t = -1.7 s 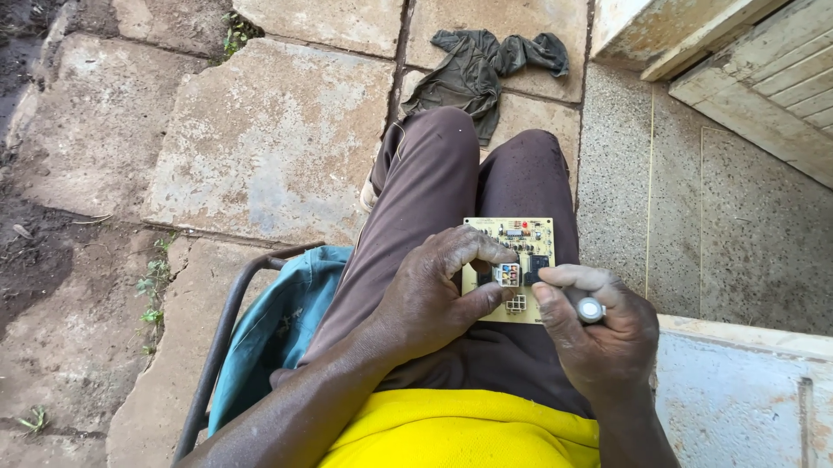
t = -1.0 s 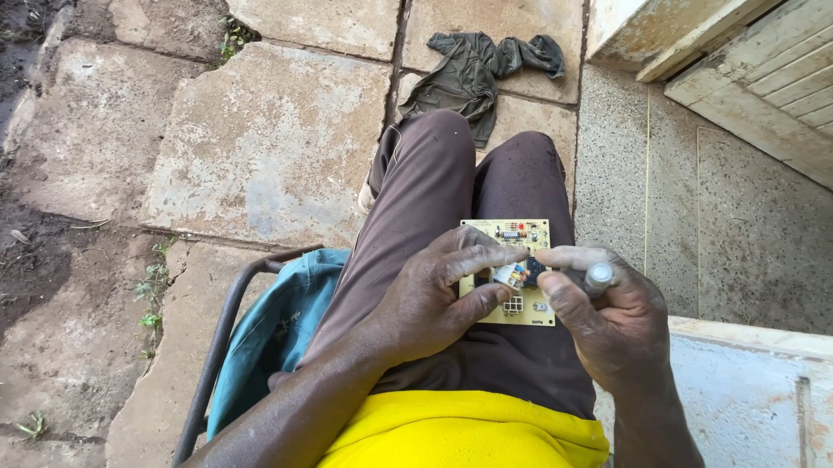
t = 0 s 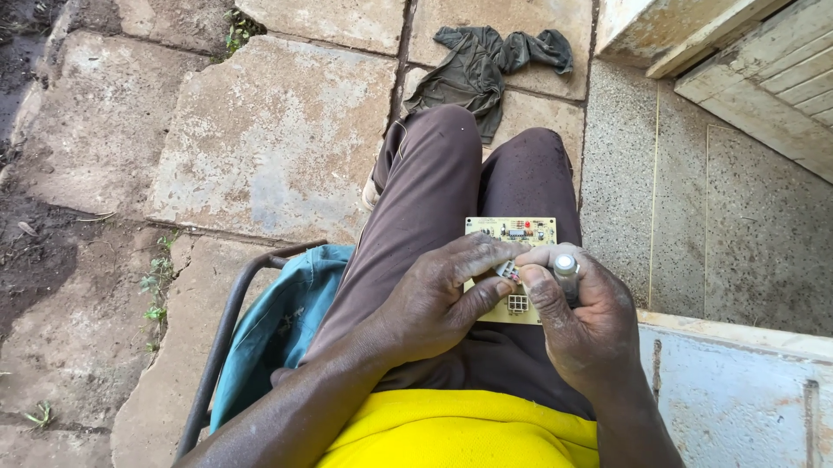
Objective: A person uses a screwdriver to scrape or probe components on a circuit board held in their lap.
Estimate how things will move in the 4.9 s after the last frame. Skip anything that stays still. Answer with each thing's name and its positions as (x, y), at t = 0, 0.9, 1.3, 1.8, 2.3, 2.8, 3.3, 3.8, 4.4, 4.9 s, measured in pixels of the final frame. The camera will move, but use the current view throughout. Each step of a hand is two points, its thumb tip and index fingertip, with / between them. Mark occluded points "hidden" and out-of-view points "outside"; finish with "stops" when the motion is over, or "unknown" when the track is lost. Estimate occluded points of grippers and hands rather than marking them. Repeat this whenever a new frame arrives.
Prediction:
clear-handled tester screwdriver: (566, 274) (551, 333) (595, 302) (572, 275) (570, 271) (573, 281) (604, 283) (622, 282) (585, 290) (582, 289)
left hand: (510, 285)/(528, 250) (507, 280)/(523, 242) (510, 283)/(523, 238) (517, 290)/(518, 259) (514, 287)/(516, 258) (511, 289)/(518, 257) (516, 289)/(526, 255) (514, 289)/(517, 253) stops
right hand: (535, 272)/(523, 273) (517, 299)/(514, 286) (547, 281)/(542, 263) (536, 275)/(531, 277) (537, 275)/(532, 274) (534, 277)/(531, 274) (556, 277)/(545, 270) (578, 277)/(557, 271) (533, 288)/(536, 274) (532, 287)/(535, 273)

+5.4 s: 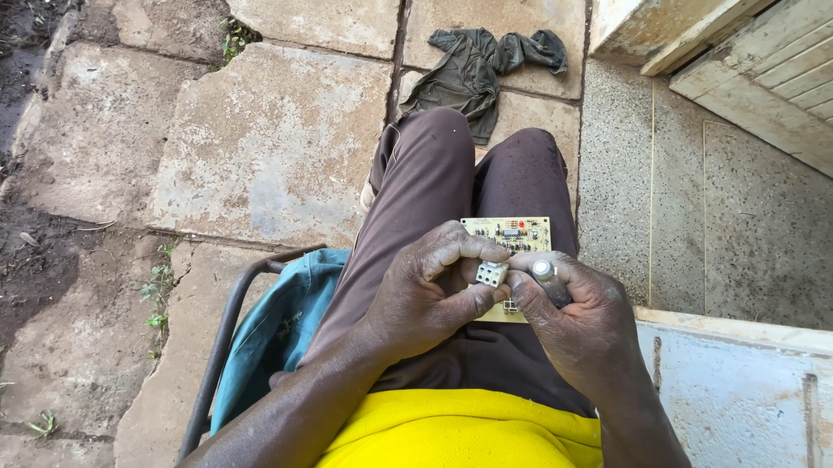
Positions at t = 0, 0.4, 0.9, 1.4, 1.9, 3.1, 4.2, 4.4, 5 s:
clear-handled tester screwdriver: (549, 279) (553, 275) (627, 272) (595, 273) (592, 266) (590, 277) (551, 289) (560, 283) (593, 274)
white plug connector with coloured wire stubs: (491, 274) (495, 274) (483, 261) (482, 258) (485, 262) (494, 259) (506, 266) (504, 264) (512, 271)
left hand: (509, 285)/(507, 258) (507, 286)/(509, 256) (500, 279)/(497, 243) (499, 277)/(497, 241) (499, 276)/(499, 245) (499, 277)/(500, 248) (511, 289)/(518, 250) (499, 270)/(509, 258) (505, 284)/(517, 262)
right hand: (516, 280)/(510, 267) (518, 278)/(512, 272) (676, 236)/(604, 238) (627, 248)/(582, 263) (619, 242)/(575, 261) (611, 249)/(575, 269) (566, 260)/(527, 248) (576, 255)/(538, 247) (613, 247)/(584, 256)

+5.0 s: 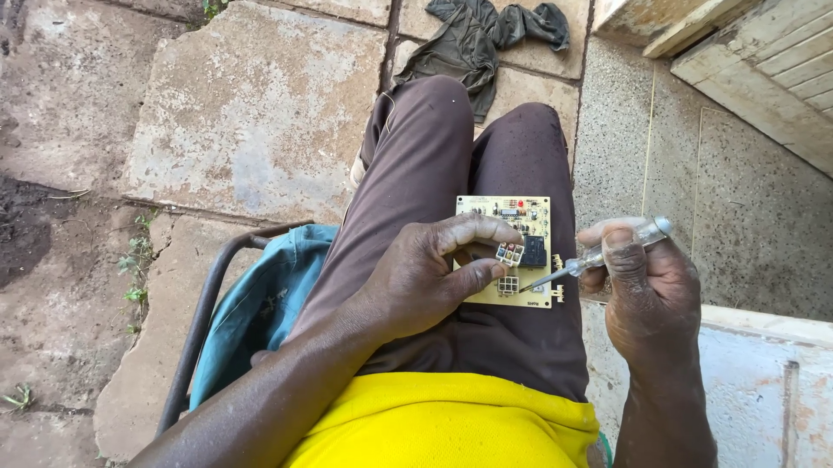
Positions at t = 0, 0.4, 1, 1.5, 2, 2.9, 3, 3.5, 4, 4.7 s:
clear-handled tester screwdriver: (594, 259) (592, 258) (593, 258) (623, 268) (585, 287) (582, 206) (590, 212) (626, 232) (610, 242) (599, 263)
right hand: (617, 231)/(585, 240) (612, 231)/(582, 241) (616, 233)/(589, 241) (654, 257)/(630, 262) (554, 286)/(586, 250) (589, 193)/(585, 176) (602, 204)/(595, 179) (645, 216)/(632, 193) (576, 260)/(563, 251) (616, 242)/(571, 244)

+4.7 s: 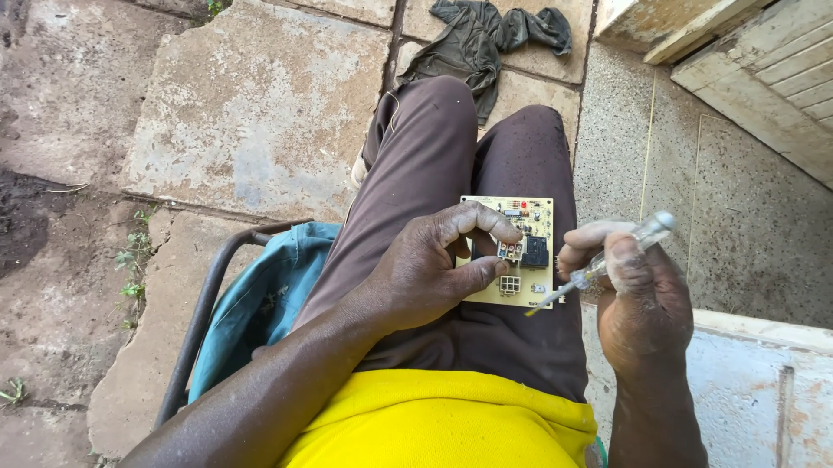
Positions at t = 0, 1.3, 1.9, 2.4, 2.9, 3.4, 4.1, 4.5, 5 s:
clear-handled tester screwdriver: (601, 264) (577, 257) (577, 258) (592, 274) (573, 280) (573, 279) (573, 280) (568, 282) (601, 274)
white plug connector with coloured wire stubs: (510, 251) (499, 234) (500, 234) (501, 235) (500, 236) (500, 236) (500, 238) (501, 238) (503, 245)
left hand: (506, 265)/(513, 241) (501, 249)/(502, 227) (500, 250)/(502, 227) (500, 251)/(501, 227) (501, 251)/(502, 228) (499, 251)/(503, 228) (500, 252)/(503, 230) (500, 253)/(503, 231) (498, 257)/(508, 236)
right hand: (618, 244)/(573, 246) (571, 246)/(554, 252) (571, 244)/(554, 251) (587, 262)/(571, 261) (562, 274)/(560, 266) (561, 272)/(560, 265) (561, 272)/(559, 266) (554, 277)/(554, 272) (613, 266)/(592, 261)

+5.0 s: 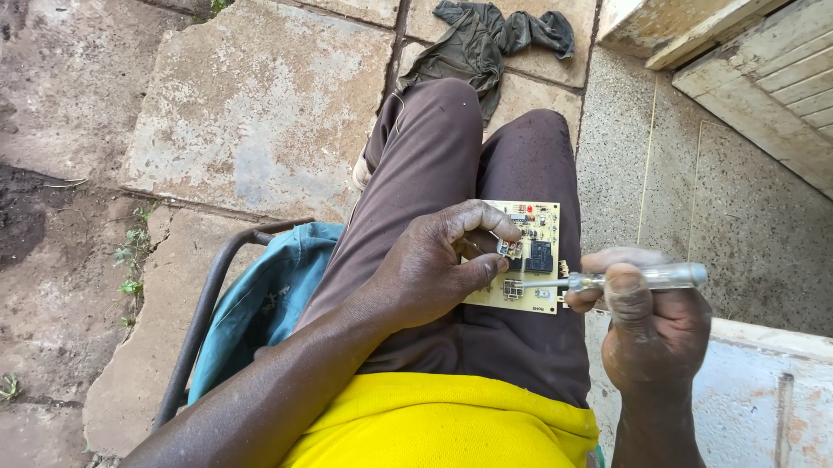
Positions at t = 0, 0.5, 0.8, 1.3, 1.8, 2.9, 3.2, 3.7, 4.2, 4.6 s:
clear-handled tester screwdriver: (608, 279) (627, 266) (627, 266) (630, 277) (606, 282) (592, 313) stops
white plug connector with coloured wire stubs: (510, 248) (511, 250) (511, 250) (507, 242) (513, 212) (509, 225) (496, 227) (497, 231) (498, 235) (515, 251)
left hand: (505, 260)/(515, 240) (506, 261)/(516, 242) (504, 262)/(514, 241) (506, 256)/(512, 233) (519, 222)/(515, 205) (508, 234)/(510, 204) (492, 239)/(495, 207) (495, 241)/(494, 213) (496, 245)/(495, 219) (512, 266)/(517, 242)
right hand: (621, 272)/(598, 267) (649, 263)/(625, 253) (646, 259)/(621, 250) (648, 269)/(623, 270) (562, 283)/(565, 285) (544, 307)/(559, 282) stops

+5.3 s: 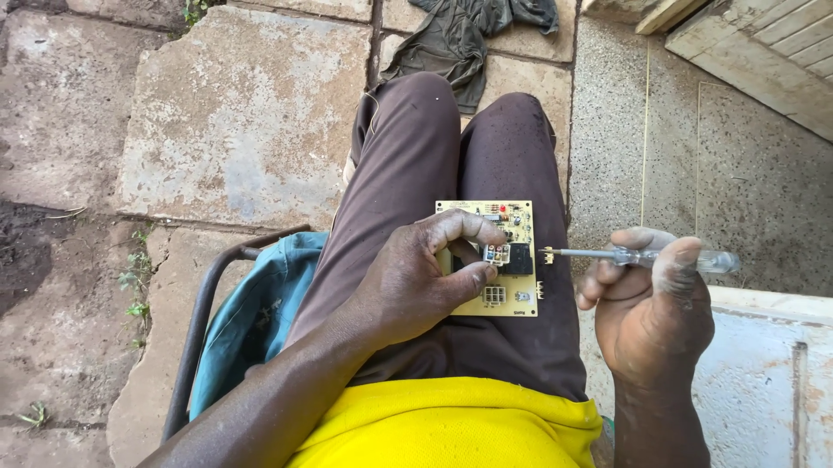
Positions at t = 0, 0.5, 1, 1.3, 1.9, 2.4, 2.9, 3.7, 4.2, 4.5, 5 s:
clear-handled tester screwdriver: (638, 257) (603, 256) (579, 283) (566, 281) (591, 285) (626, 296) (585, 293) (626, 277) (606, 262) (613, 274) (616, 281)
white plug connector with coloured wire stubs: (496, 254) (491, 242) (504, 184) (525, 170) (514, 180) (512, 214) (513, 219) stops
left hand: (494, 271)/(497, 250) (491, 255)/(491, 232) (502, 191)/(499, 181) (521, 182)/(525, 166) (513, 192)/(516, 173) (514, 226)/(522, 210) (514, 227)/(522, 208) stops
right hand: (693, 250)/(620, 246) (649, 243)/(594, 244) (544, 301)/(544, 279) (529, 295)/(531, 277) (549, 290)/(549, 268) (645, 277)/(594, 273) (594, 290)/(563, 279) (633, 287)/(619, 259) (617, 268)/(602, 244) (624, 281)/(610, 252) (627, 281)/(607, 264)

